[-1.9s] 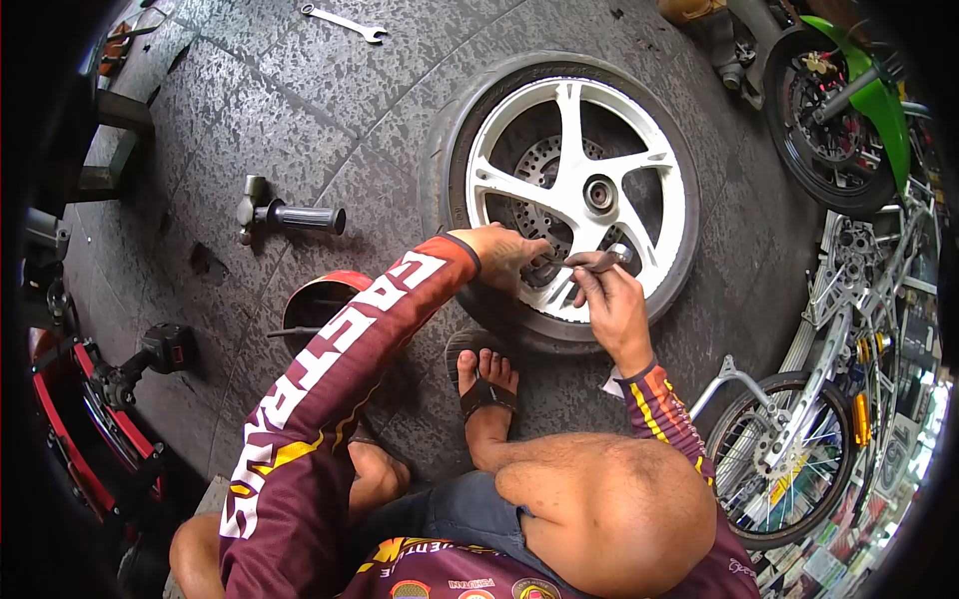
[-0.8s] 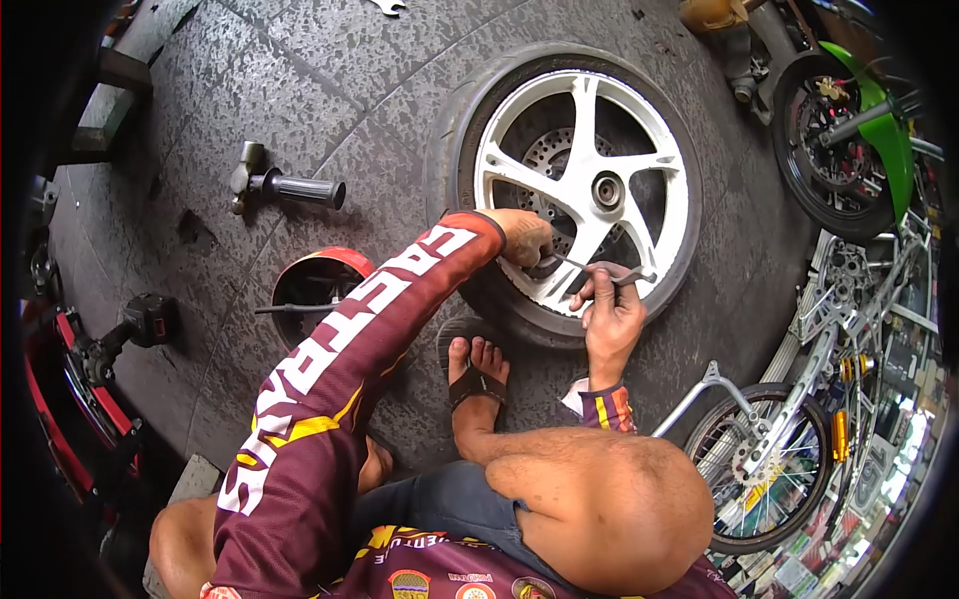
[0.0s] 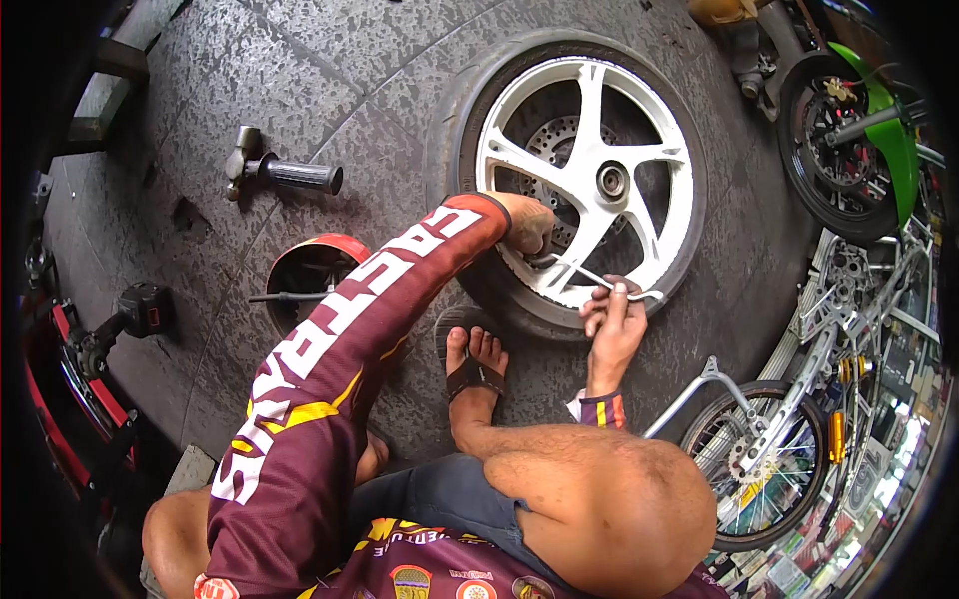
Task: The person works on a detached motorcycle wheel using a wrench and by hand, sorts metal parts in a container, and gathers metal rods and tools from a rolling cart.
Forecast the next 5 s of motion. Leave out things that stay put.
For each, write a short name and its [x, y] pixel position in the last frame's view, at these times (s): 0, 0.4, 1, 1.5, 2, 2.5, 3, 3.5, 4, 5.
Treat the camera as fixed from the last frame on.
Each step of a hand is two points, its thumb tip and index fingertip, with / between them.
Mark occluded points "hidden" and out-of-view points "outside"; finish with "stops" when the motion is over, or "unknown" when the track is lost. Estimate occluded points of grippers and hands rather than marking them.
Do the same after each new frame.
offset ring wrench: [596, 280] [662, 300] [587, 404] [575, 389] stops
left hand: [521, 245]/[530, 250] [532, 262]/[541, 258] [536, 266]/[522, 247] [538, 261]/[528, 250] [539, 262]/[529, 250] [533, 266]/[523, 250] [529, 263]/[524, 252] [525, 264]/[526, 252] [531, 264]/[522, 253] [534, 265]/[525, 255]
right hand: [622, 284]/[607, 280] [684, 336]/[673, 323] [580, 422]/[578, 414] [565, 405]/[568, 390] [613, 343]/[625, 338] stops

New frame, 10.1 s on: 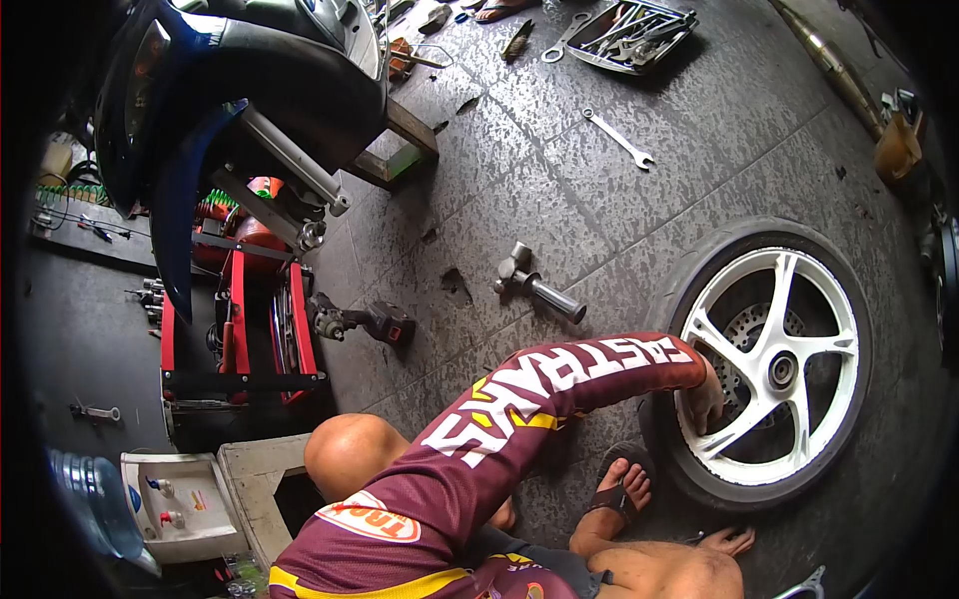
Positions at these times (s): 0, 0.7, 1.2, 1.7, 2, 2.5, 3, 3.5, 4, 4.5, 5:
left hand: [704, 428]/[707, 418] [703, 433]/[702, 425] [703, 428]/[701, 420] [702, 431]/[703, 422] [701, 431]/[702, 420] [647, 425]/[650, 401] [494, 461]/[509, 457] [497, 452]/[515, 457] [499, 454]/[515, 458] [499, 459]/[520, 462] [536, 489]/[549, 486]
right hand: [741, 526]/[751, 524] [741, 525]/[749, 523] [741, 523]/[749, 522] [740, 524]/[748, 523] [740, 524]/[748, 523] [721, 436]/[728, 426] [698, 434]/[698, 417] [699, 431]/[703, 415] [695, 432]/[698, 417] [695, 430]/[702, 416] [701, 431]/[708, 418]

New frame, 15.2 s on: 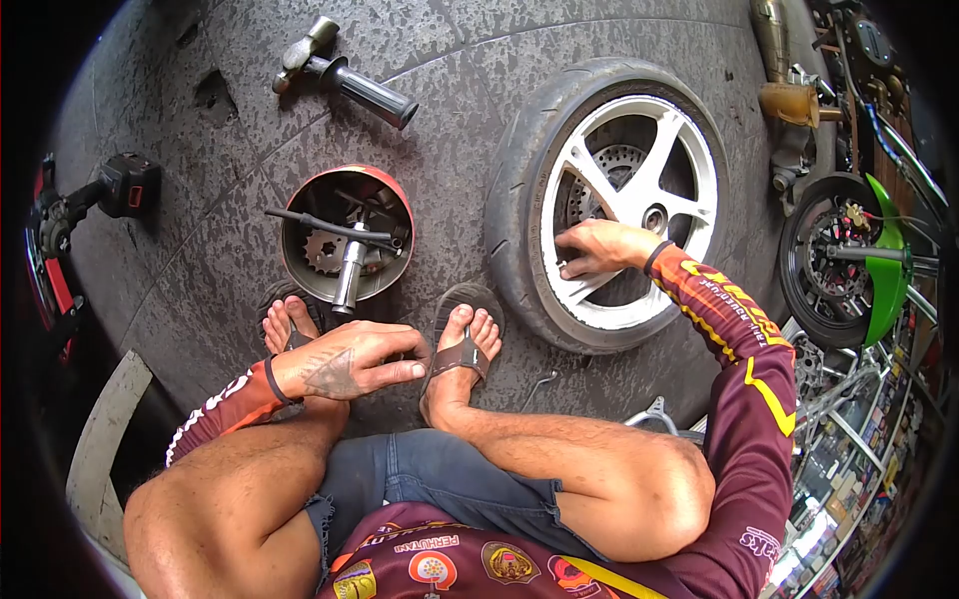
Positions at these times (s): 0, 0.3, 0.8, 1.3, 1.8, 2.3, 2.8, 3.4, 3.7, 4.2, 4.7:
left hand: [425, 377]/[422, 361] [424, 376]/[423, 361] [425, 378]/[423, 363] [423, 379]/[422, 363] [425, 376]/[423, 361] [424, 377]/[423, 360] [424, 394]/[426, 375] [427, 397]/[424, 374] [432, 383]/[441, 367] [446, 375]/[452, 362] [472, 377]/[467, 367]

